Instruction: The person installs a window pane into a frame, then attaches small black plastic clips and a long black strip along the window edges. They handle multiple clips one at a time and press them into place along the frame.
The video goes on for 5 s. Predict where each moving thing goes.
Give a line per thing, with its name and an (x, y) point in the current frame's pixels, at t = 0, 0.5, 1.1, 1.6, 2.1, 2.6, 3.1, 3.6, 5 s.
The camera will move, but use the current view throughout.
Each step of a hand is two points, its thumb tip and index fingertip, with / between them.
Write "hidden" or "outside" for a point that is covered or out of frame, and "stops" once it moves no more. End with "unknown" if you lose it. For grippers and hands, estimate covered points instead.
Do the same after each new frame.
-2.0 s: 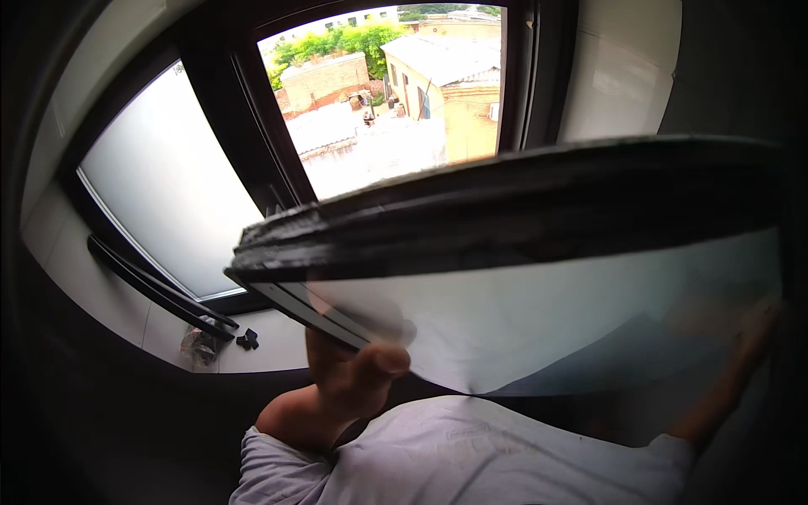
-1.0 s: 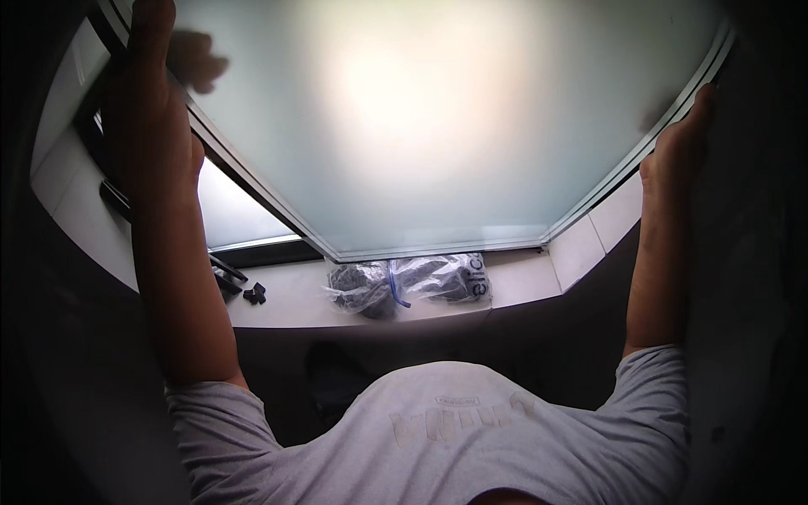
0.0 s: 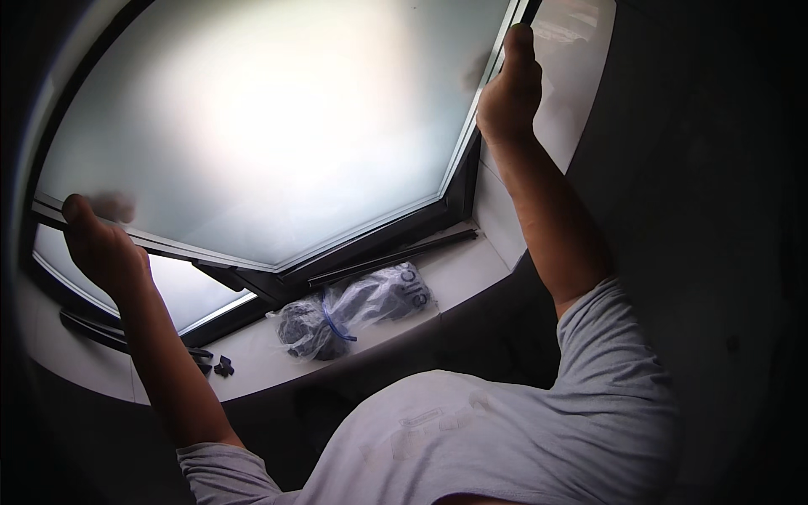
frosted glass window pane: (284, 120) (310, 124) (295, 125) (289, 120) (285, 118) (286, 111) (307, 167) (293, 169) (283, 166)
left hand: (76, 200)/(90, 191) (118, 201)/(119, 199) (129, 164)/(132, 180) (181, 104)/(102, 120) (192, 87)/(123, 95) (199, 113)/(170, 91) (205, 116)/(163, 85) (209, 115)/(173, 86) (210, 116)/(174, 86)
right hand: (501, 36)/(489, 50) (500, 54)/(495, 85) (480, 51)/(468, 64) (433, 55)/(474, 32) (404, 69)/(431, 31) (392, 116)/(409, 80) (373, 283)/(366, 281) (297, 313)/(287, 311) (308, 321)/(301, 310)

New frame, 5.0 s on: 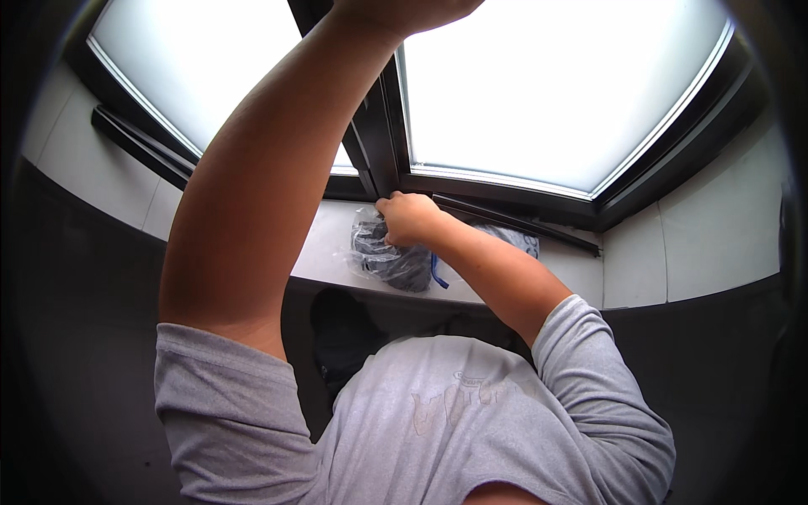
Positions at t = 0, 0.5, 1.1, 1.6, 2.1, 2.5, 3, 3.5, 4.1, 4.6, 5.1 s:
frosted glass window pane: (543, 76) (537, 79) (533, 77) (529, 78) (544, 65) (572, 21) (572, 21) (568, 24) (578, 19) (563, 20) (599, 14)
small black plastic clip: hidden hidden hidden hidden (355, 247) (497, 52) outside outside outside outside hidden
left hand: outside outside outside outside outside (479, 11)/(466, 16) outside outside outside outside outside
right hand: (392, 234)/(389, 217) (386, 211)/(382, 206) (379, 259)/(367, 245) (361, 267)/(359, 249) (357, 257)/(364, 246) (512, 48)/(508, 40) outside (585, 22)/outside (602, 28)/(634, 3) outside outside

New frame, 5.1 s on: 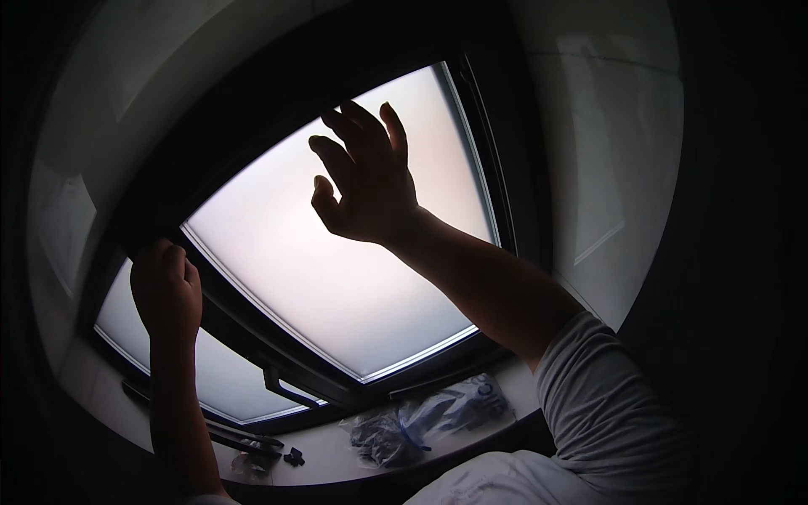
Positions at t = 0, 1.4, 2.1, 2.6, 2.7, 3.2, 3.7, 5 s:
frosted glass window pane: (353, 227) (364, 229) (378, 231) (369, 256) (367, 246) (367, 233) (374, 224) (371, 244)
long black strip: (448, 377) (448, 377) (448, 377) (448, 377) (448, 377) (448, 377) (448, 377) (470, 364)
left hand: (177, 257)/(176, 252) (185, 254)/(179, 235) (287, 259)/(244, 209) (272, 256)/(252, 215) (304, 264)/(277, 229) (383, 300)/(360, 254) (354, 300)/(342, 251) (353, 302)/(355, 256)
right hand: (323, 178)/(319, 144) (313, 181)/(307, 148) (395, 334)/(384, 300) (420, 343)/(399, 308) (422, 341)/(404, 305) (422, 345)/(405, 309) (413, 360)/(404, 332) (516, 343)/(506, 335)

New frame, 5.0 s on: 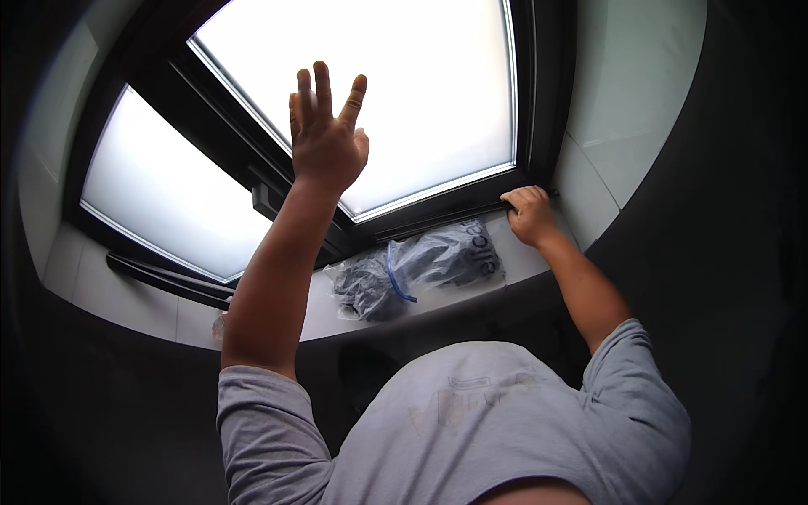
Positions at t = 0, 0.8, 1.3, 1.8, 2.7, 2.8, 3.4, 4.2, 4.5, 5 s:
long black strip: (465, 216) (453, 186) (414, 80) (364, 31) (439, 213) (439, 213) (429, 212) stops
right hand: (512, 208)/(503, 197) (510, 201)/(511, 185) (502, 118)/(507, 96) (447, 44)/(460, 30) (483, 208)/(489, 198) (481, 208)/(484, 199) (364, 303)/(362, 302) (342, 304)/(333, 284) (368, 276)/(368, 272) (364, 290)/(363, 286)

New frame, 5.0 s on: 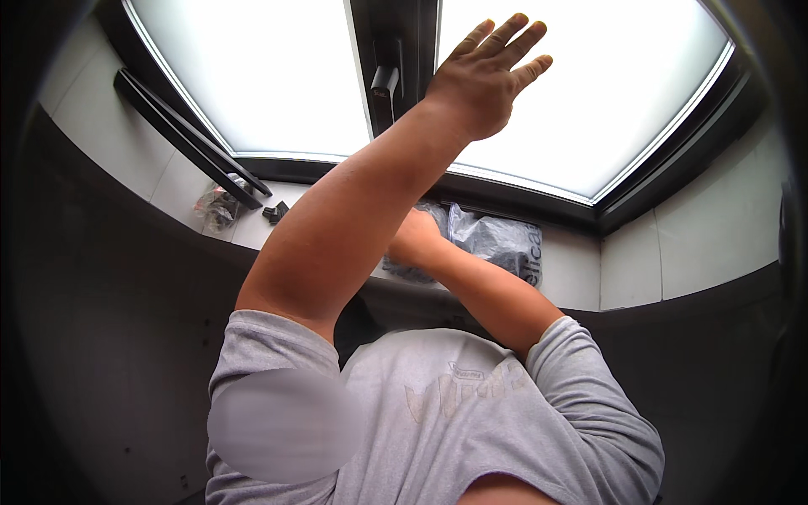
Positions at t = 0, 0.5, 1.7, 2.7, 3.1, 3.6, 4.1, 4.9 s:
small black plastic clip: hidden (514, 148) (606, 36) (602, 32) (598, 28) (589, 24) stops
small black plastic clip: hidden hidden hidden (216, 226) (334, 235) (337, 230) (328, 230) (329, 229)
left hand: (504, 80)/(547, 57) (514, 81)/(553, 62) (225, 207)/(224, 212) (209, 232)/(211, 231) (321, 234)/(322, 228) (330, 228)/(332, 226) (320, 230)/(319, 226) (325, 231)/(323, 226)
right hand: (391, 236)/(389, 232) (501, 158)/(502, 152) (610, 31)/(605, 26) (607, 32)/(597, 24) (598, 25)/(597, 23) (588, 22)/(595, 28) (582, 28)/(593, 31) (580, 27)/(591, 31)

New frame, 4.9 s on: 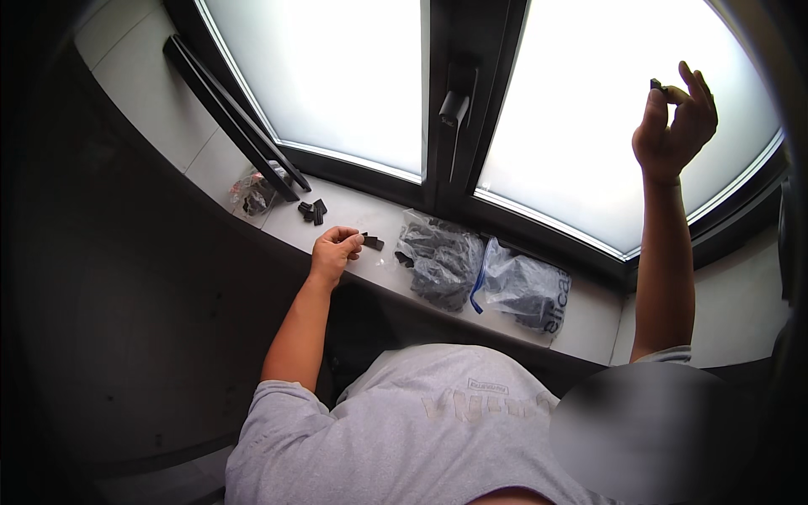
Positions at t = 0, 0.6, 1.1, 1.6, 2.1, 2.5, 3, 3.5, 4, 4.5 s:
small black plastic clip: (656, 86) (643, 88) (640, 93) (635, 92) (636, 94) (636, 94) (637, 95) (641, 93) (655, 25) outside
small black plastic clip: (362, 236) (321, 207) (461, 23) outside outside outside outside hidden hidden hidden
left hand: (358, 237)/(356, 232) (320, 206)/(313, 201) (426, 33)/(446, 10) outside outside outside outside outside outside outside
right hand: (652, 89)/(660, 94) (646, 90)/(652, 95) (641, 97)/(648, 99) stops

